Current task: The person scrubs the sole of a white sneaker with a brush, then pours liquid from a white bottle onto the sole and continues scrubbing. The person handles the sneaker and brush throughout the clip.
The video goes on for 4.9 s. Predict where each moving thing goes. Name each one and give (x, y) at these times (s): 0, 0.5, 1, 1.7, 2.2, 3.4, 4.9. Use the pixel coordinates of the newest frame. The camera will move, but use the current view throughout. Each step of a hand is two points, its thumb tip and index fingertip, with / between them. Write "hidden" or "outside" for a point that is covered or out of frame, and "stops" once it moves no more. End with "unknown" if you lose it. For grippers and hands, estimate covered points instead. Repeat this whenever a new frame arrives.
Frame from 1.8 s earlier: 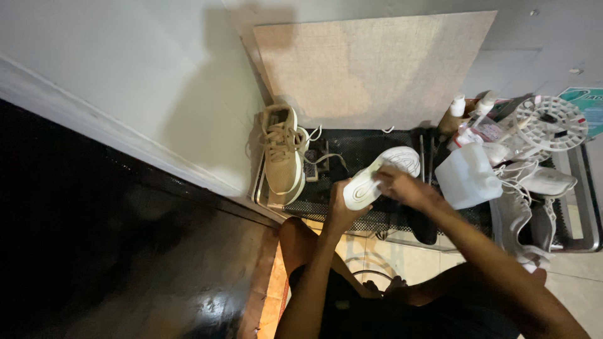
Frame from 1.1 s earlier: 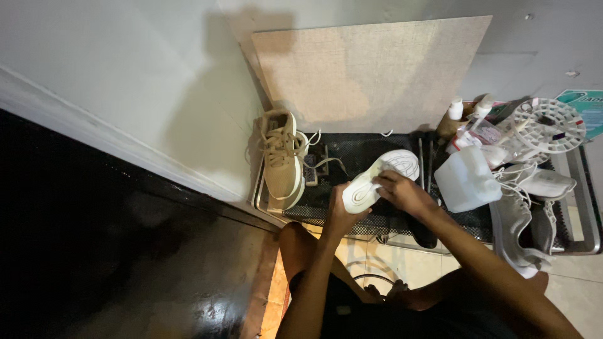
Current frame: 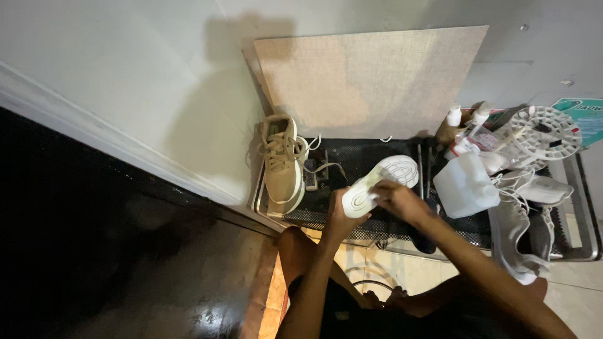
right hand: (376, 201)/(372, 195) (374, 197)/(371, 190) (375, 189)/(372, 183) (377, 189)/(371, 183) (374, 189)/(369, 185) (376, 189)/(370, 184) (369, 198)/(364, 194)

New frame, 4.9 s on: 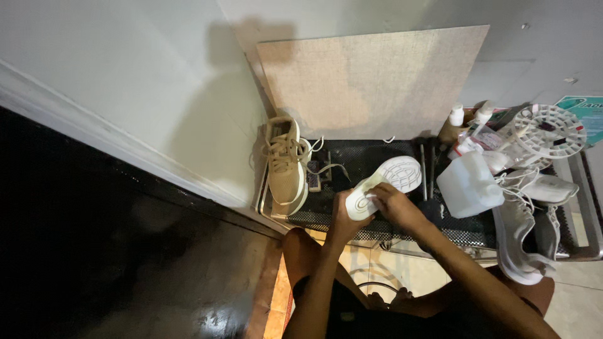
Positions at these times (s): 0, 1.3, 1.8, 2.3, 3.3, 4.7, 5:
small white scrubbing pad: (371, 196) (362, 204) (368, 197) (366, 199) (371, 197) (397, 190) (390, 188)
right hand: (372, 198)/(367, 194) (359, 205)/(358, 201) (367, 199)/(365, 194) (363, 202)/(363, 194) (370, 201)/(368, 195) (393, 195)/(395, 186) (389, 189)/(389, 184)

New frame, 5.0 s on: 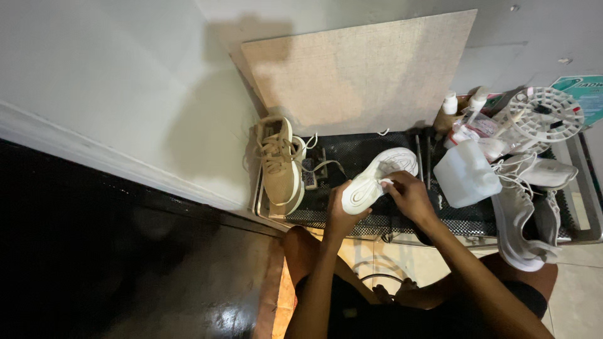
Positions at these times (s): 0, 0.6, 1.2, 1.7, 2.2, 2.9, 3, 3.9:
right hand: (384, 184)/(384, 179) (377, 194)/(381, 191) (375, 190)/(378, 188) (377, 194)/(379, 191) (376, 191)/(378, 186) (376, 194)/(376, 190) (376, 195)/(380, 189) (376, 189)/(381, 186)

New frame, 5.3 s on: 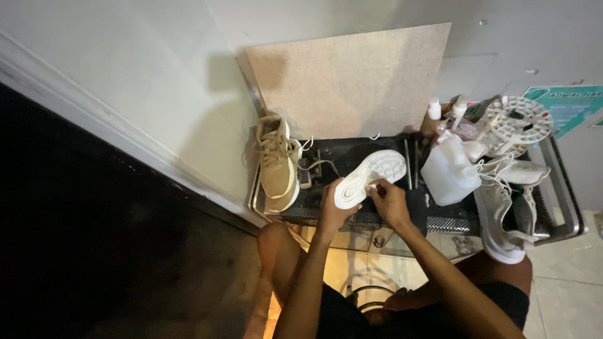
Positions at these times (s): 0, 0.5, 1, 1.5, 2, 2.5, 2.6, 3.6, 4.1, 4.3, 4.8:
small white scrubbing pad: (371, 187) (368, 183) (367, 183) (370, 185) (368, 176) (367, 175) (367, 176) (367, 177) (365, 183) (364, 184) (365, 175)
right hand: (368, 189)/(370, 186) (367, 184)/(369, 182) (366, 184)/(369, 182) (366, 188)/(370, 187) (365, 178)/(368, 174) (364, 177)/(366, 172) (365, 178)/(367, 174) (366, 180)/(366, 175) (365, 188)/(361, 182) (366, 190)/(363, 184) (368, 182)/(364, 183)

